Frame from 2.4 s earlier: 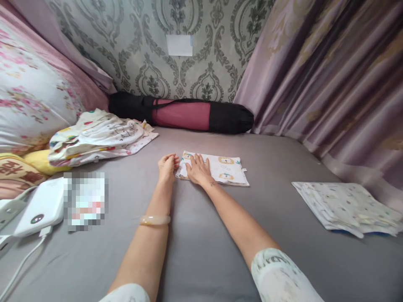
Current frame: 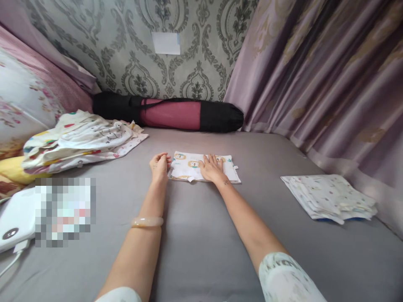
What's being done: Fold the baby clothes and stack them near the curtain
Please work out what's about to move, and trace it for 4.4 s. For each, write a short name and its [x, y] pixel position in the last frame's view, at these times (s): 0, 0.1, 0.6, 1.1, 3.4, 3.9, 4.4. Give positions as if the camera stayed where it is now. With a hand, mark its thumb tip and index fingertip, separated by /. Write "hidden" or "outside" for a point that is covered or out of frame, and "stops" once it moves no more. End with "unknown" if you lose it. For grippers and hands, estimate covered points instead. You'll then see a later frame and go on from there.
white lion-print baby garment: [205, 168] [205, 168] [205, 168] [205, 168] [206, 172] [255, 176] [355, 191]
left hand: [166, 157]/[167, 154] [166, 157]/[167, 154] [167, 157]/[167, 154] [168, 157]/[170, 154] [185, 160]/[176, 164] unknown
right hand: [200, 162]/[203, 156] [202, 162]/[205, 157] [212, 162]/[213, 157] [219, 161]/[221, 156] [229, 172]/[230, 170] [273, 173]/[270, 168] unknown

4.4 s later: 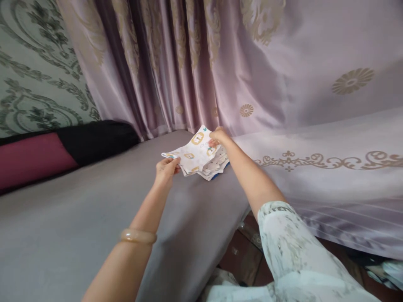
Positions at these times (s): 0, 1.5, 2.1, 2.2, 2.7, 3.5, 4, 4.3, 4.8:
white lion-print baby garment: [194, 154] [213, 152] stops
left hand: [181, 158]/[178, 161] [202, 162]/[194, 160] [200, 165]/[195, 162] [200, 165]/[195, 163] [205, 167]/[201, 160] [208, 170]/[201, 162] [187, 182]/[187, 175] [136, 194]/[141, 193] [107, 205]/[113, 203]

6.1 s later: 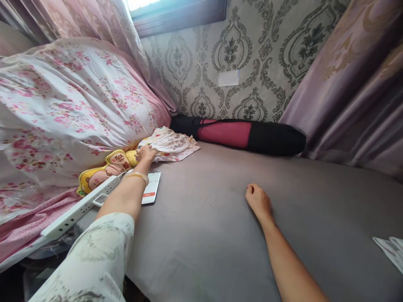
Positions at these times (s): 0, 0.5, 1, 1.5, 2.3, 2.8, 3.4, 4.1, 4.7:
white baby top with cow print: [169, 143] [174, 142] [205, 149] [231, 168] [270, 192] [265, 202] [265, 201] [269, 192] [259, 202]
left hand: [154, 151]/[153, 149] [171, 133]/[172, 133] [201, 132]/[202, 132] [247, 145]/[246, 147] [268, 168]/[264, 166] [274, 182]/[273, 183] [276, 184]/[266, 185] [243, 171]/[245, 173] [245, 174]/[238, 177]
right hand: [250, 188]/[248, 188] [250, 188]/[247, 187] [251, 188]/[246, 188] [248, 170]/[247, 165] [303, 181]/[295, 181] [279, 181]/[273, 185] [285, 176]/[283, 179] [309, 168]/[305, 170] [284, 176]/[282, 180]

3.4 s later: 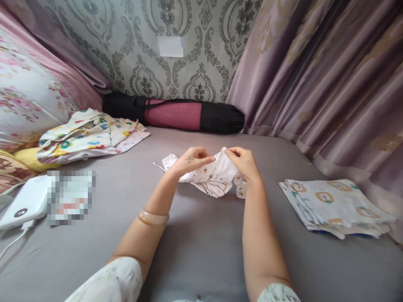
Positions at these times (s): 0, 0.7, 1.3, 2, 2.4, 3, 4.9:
white baby top with cow print: [213, 175] [216, 166] [208, 177] [209, 173] [208, 174] [207, 174] [214, 146]
left hand: [216, 159]/[210, 162] [192, 151]/[195, 153] [193, 154]/[188, 158] [184, 155]/[189, 153] [194, 153]/[194, 149] [194, 150]/[192, 150] [179, 107]/[178, 109]
right hand: [225, 150]/[225, 153] [240, 140]/[239, 143] [223, 150]/[223, 154] [229, 148]/[230, 152] [228, 150]/[229, 154] [227, 151]/[228, 154] [241, 115]/[241, 121]

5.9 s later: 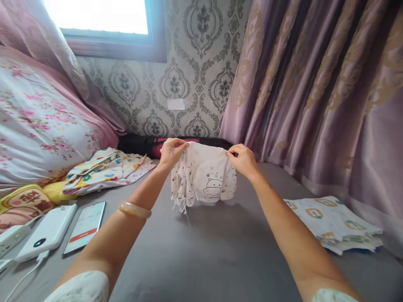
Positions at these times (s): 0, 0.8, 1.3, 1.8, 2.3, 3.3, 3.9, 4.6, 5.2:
white baby top with cow print: [203, 174] [207, 174] [199, 190] [201, 217] [202, 220] [202, 201] [204, 197] [201, 197] [201, 198]
left hand: [189, 145]/[187, 146] [184, 149]/[186, 149] [179, 152]/[179, 155] [187, 186]/[187, 189] [191, 187]/[189, 189] [192, 174]/[190, 177] [204, 185]/[204, 181] [207, 199]/[211, 195] [205, 201]/[211, 194]
right hand: [228, 152]/[228, 155] [230, 154]/[227, 155] [232, 157]/[231, 161] [218, 186]/[217, 188] [214, 189]/[215, 190] [213, 177]/[214, 179] [231, 179]/[232, 188] [245, 188]/[248, 190] [253, 193]/[251, 187]

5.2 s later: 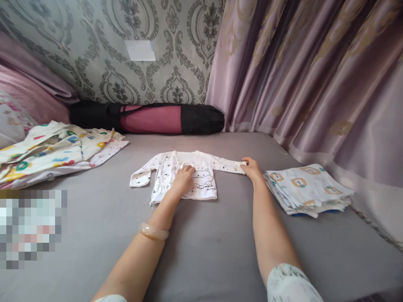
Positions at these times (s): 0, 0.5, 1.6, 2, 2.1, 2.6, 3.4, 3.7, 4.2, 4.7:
right hand: [242, 166]/[240, 160] [210, 160]/[211, 154] [189, 158]/[195, 153] [164, 160]/[165, 156] [163, 160]/[166, 155] [162, 161]/[167, 154] [161, 162]/[165, 153] stops

